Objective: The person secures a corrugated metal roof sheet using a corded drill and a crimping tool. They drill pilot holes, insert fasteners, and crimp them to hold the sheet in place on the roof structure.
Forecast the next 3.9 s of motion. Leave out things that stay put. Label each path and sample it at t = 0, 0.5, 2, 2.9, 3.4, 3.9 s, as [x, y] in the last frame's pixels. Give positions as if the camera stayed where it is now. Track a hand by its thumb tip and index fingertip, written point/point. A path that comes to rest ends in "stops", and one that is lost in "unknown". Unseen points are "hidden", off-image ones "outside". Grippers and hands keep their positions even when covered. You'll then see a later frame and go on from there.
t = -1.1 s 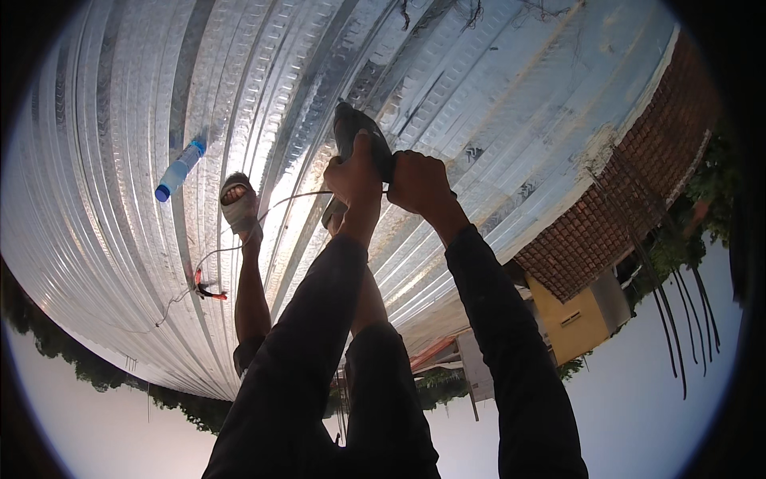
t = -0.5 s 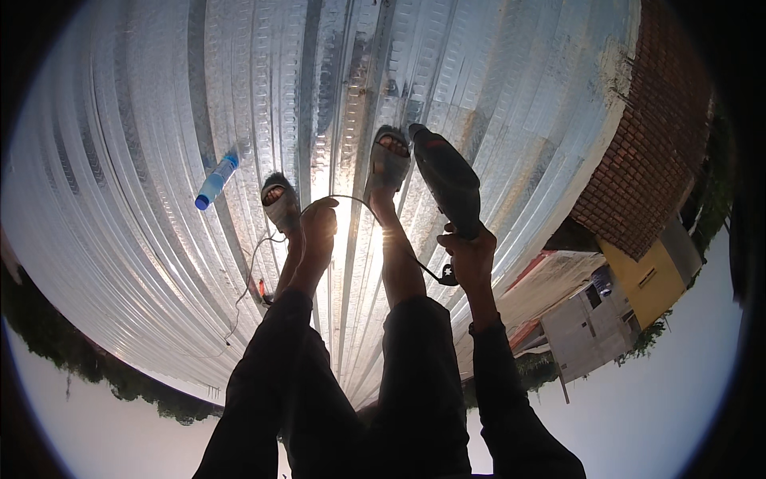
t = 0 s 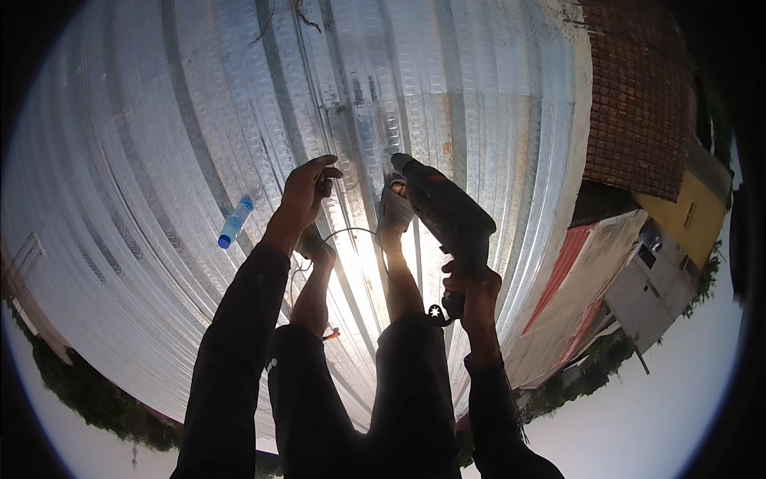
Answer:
dark corded electric drill: [450, 216] [444, 222] [448, 228] [449, 222] [450, 219] [439, 161]
small metal screw: hidden [359, 154] [368, 157] [373, 150] [375, 151] hidden
left hand: [322, 164]/[334, 160] [348, 148]/[356, 143] [357, 150]/[359, 140] [361, 140]/[366, 130] [363, 137]/[370, 130] [376, 138]/[389, 157]
right hand: [449, 279]/[450, 266] [454, 295]/[455, 284] [456, 306]/[452, 273] [452, 296]/[452, 267] [456, 290]/[453, 269] [445, 219]/[443, 206]

